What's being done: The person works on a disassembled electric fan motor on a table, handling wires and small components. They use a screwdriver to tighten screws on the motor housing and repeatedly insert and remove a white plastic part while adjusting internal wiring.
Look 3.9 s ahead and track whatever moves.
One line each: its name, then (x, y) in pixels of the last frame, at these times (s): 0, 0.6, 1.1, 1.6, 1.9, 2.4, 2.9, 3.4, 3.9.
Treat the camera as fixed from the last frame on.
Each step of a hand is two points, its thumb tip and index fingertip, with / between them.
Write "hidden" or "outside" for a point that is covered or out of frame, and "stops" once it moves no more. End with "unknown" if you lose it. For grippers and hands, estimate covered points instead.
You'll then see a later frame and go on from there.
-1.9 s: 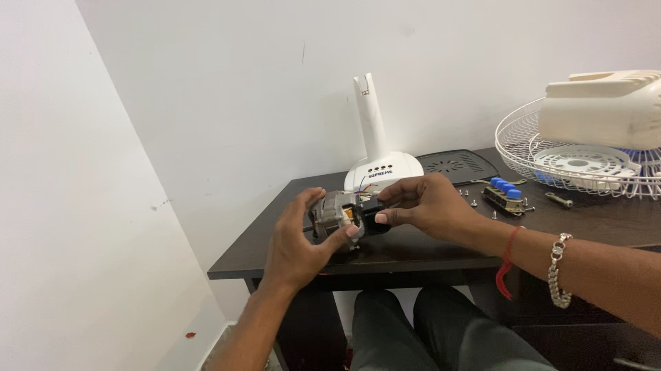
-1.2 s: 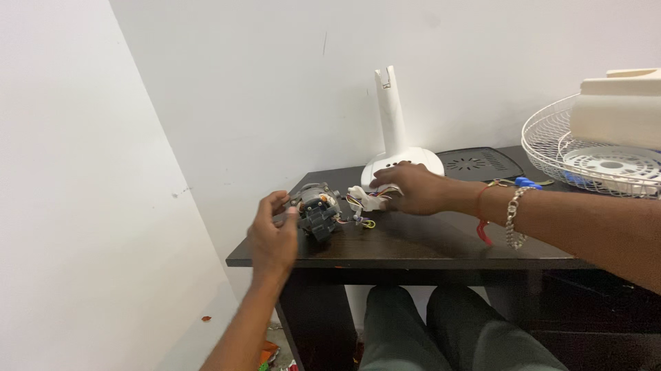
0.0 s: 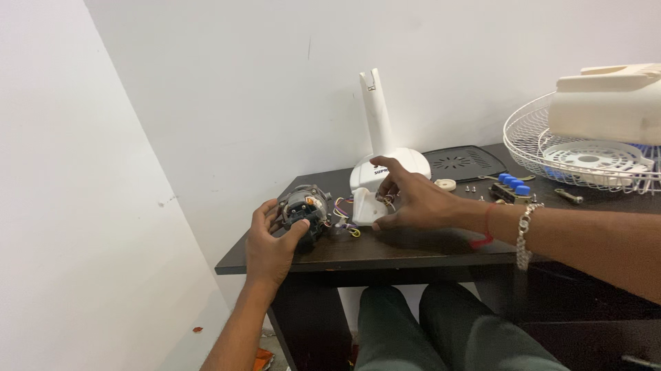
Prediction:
white plastic neck bracket: (369, 207) (383, 215) (394, 206) (399, 205) (402, 208) (403, 207) (403, 208) (401, 211) (403, 222)
left hand: (307, 222)/(275, 203) (297, 219)/(274, 215) (368, 223)/(366, 222) (375, 219)/(373, 216) (379, 213)/(379, 213) (378, 213)/(379, 212) (379, 216)/(377, 212) (382, 227)/(380, 223) (382, 225)/(385, 217)
right hand: (376, 230)/(375, 161) (389, 229)/(397, 171) (410, 190)/(402, 199) (421, 186)/(401, 204) (402, 211)/(390, 198) (407, 207)/(393, 193) (406, 211)/(390, 195) (405, 213)/(395, 199) (397, 247)/(386, 213)

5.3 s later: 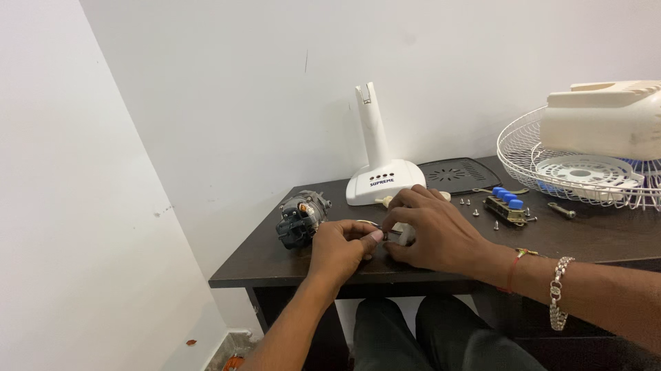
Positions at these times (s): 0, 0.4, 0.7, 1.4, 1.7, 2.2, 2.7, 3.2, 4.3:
white plastic neck bracket: (401, 234) (401, 233) (402, 231) (402, 219) (402, 221) (400, 223) (386, 222) (360, 212) (388, 224)
left hand: (381, 236)/(379, 234) (383, 232)/(380, 234) (382, 237)/(380, 230) (380, 233)/(376, 228) (384, 242)/(380, 235) (382, 230)/(371, 229) (387, 230)/(384, 208) (356, 207)/(353, 200) (391, 239)/(380, 221)
right hand: (392, 249)/(388, 229) (392, 243)/(385, 227) (390, 245)/(384, 228) (404, 219)/(405, 187) (404, 209)/(409, 181) (406, 221)/(402, 177) (402, 224)/(405, 219) (405, 206)/(403, 206) (411, 221)/(414, 217)

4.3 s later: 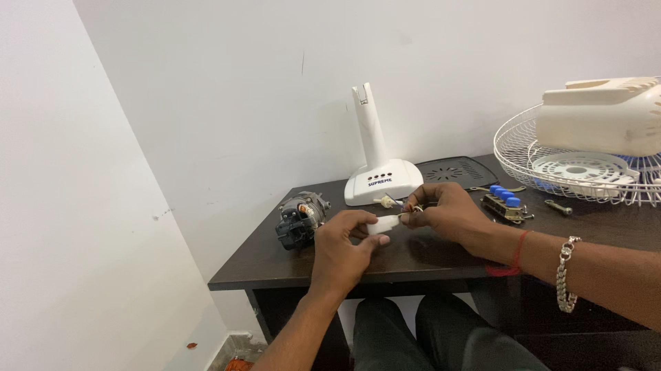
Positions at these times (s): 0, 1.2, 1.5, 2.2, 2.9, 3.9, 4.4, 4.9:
metal fan motor with black gearbox and wires: (302, 218) (304, 219) (299, 220) (300, 234) (302, 230) (314, 231) stops
white plastic neck bracket: (383, 225) (350, 219) (344, 219) (341, 210) stops
small blue screwdriver tool: hidden (453, 222) (453, 222) (453, 222) (453, 222) (417, 225) (385, 227) (376, 230)
left hand: (387, 240)/(376, 222) (304, 195)/(274, 176) (297, 202)/(302, 202) (291, 204)/(263, 235) (304, 266)/(287, 214) (326, 245)/(299, 222) (312, 251)/(282, 215) (258, 255)/(259, 253)
right hand: (407, 221)/(410, 217) (371, 234)/(368, 213) (363, 239)/(360, 217) (367, 248)/(359, 228) (443, 216)/(435, 195) (428, 236)/(426, 220) (382, 217)/(378, 216) (373, 222)/(370, 225)

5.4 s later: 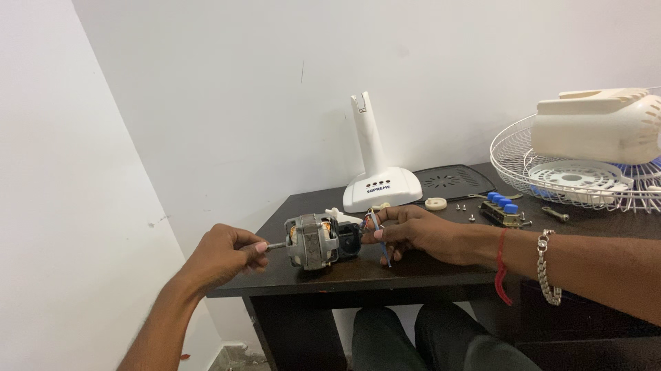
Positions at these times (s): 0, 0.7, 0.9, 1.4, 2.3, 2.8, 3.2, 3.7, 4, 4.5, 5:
metal fan motor with black gearbox and wires: (317, 240) (318, 237) (315, 238) (314, 243) (340, 226) (347, 223) (347, 222) (350, 221) stops
small blue screwdriver tool: (381, 238) (415, 221) (442, 225) hidden hidden hidden hidden hidden hidden hidden hidden
left hand: (267, 247)/(266, 252) (274, 250)/(272, 254) (272, 250)/(270, 254) (306, 285)/(282, 202) (335, 252)/(329, 231) (353, 242)/(333, 227) (364, 235)/(331, 197) (368, 249)/(323, 206) (367, 247)/(324, 203) (363, 243)/(322, 198) (381, 238)/(348, 189)
right hand: (374, 232)/(370, 232) (412, 220)/(411, 215) (442, 223)/(441, 213) (376, 243)/(369, 216) (384, 209)/(372, 205) (382, 226)/(375, 204) (383, 221)/(382, 199) (388, 222)/(390, 207) (387, 228)/(388, 203) (407, 235)/(399, 201) (426, 254)/(424, 222)

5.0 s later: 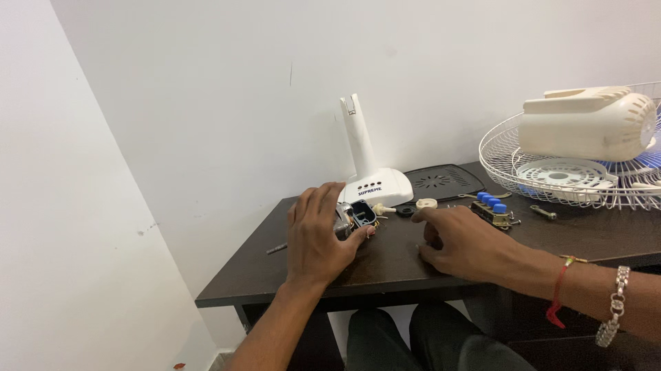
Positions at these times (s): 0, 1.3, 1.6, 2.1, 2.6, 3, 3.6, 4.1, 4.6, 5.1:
white plastic gear shaft: (382, 209) (382, 209) (382, 209) (382, 209) (382, 209) (382, 209) (398, 188) (394, 183) (390, 191) (389, 185)
left hand: (375, 237)/(341, 188) (360, 238)/(328, 187) stops
right hand: (420, 252)/(418, 220) (463, 168)/(459, 161) (433, 193)/(423, 174) (413, 228)/(386, 196) (414, 233)/(388, 211) (412, 232)/(400, 212) (412, 199)/(415, 193) (415, 191)/(412, 188) (407, 194)/(408, 187) (408, 194)/(409, 184)

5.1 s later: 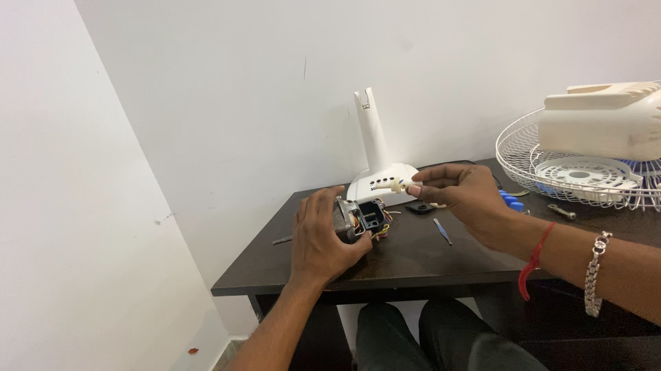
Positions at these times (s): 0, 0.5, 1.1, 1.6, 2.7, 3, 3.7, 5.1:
metal fan motor with black gearbox and wires: (352, 220) (360, 226) (360, 226) (360, 226) (360, 226) (360, 226) (362, 228) (357, 218)
white plastic gear shaft: (397, 185) (391, 203) (397, 201) (391, 199) (365, 201) (366, 205) (368, 210) (373, 212)
left hand: (366, 236)/(339, 190) (385, 218)/(362, 192) (394, 203)/(388, 198) (374, 204)/(361, 192) (357, 194)/(356, 191) (358, 194)/(360, 193) (365, 201)/(367, 200) (376, 249)/(347, 203)
right hand: (415, 193)/(415, 184) (408, 207)/(411, 198) (403, 208)/(407, 200) (408, 202)/(409, 193) (409, 209)/(410, 201) (398, 226)/(396, 196) (396, 242)/(388, 194) (388, 212)/(377, 195)

